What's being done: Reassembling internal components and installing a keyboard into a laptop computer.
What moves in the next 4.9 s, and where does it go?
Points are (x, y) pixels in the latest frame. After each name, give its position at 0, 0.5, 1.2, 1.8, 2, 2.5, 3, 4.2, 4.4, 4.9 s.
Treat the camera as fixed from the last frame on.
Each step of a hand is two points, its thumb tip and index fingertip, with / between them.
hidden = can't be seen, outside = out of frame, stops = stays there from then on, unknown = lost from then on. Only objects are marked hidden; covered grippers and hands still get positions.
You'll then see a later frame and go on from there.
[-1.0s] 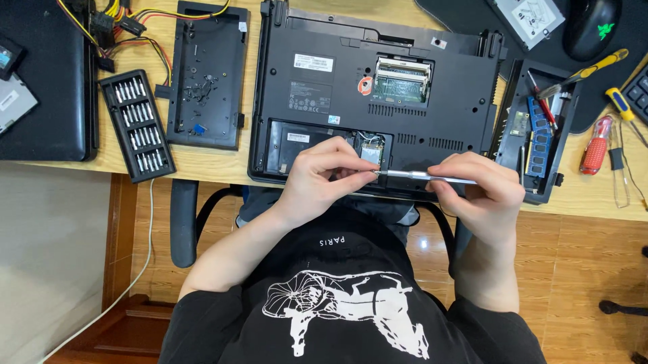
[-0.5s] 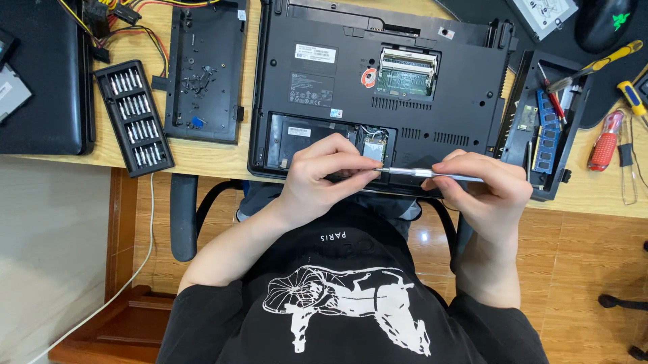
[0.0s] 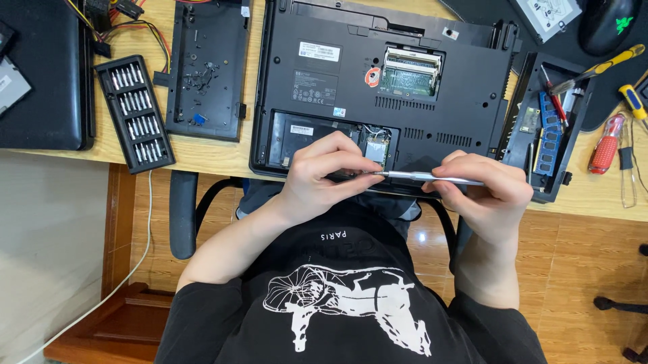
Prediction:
silver precision screwdriver: (430, 177) (429, 178) (430, 178) (440, 166) (444, 156) (437, 148) (436, 147) hidden hidden hidden
left hand: (376, 179)/(377, 166) (375, 181)/(378, 164) (377, 183)/(380, 166) (370, 167)/(368, 156) (378, 169)/(380, 148) (377, 170)/(380, 149) (378, 170)/(380, 149) (371, 167)/(386, 143) stops
right hand: (435, 178)/(442, 167) (433, 180)/(441, 169) (433, 181)/(441, 169) (446, 170)/(454, 160) (452, 161)/(457, 149) (443, 154)/(444, 140) (443, 150)/(442, 138) (437, 150)/(418, 135) (430, 142)/(419, 131) (430, 137)/(413, 124)

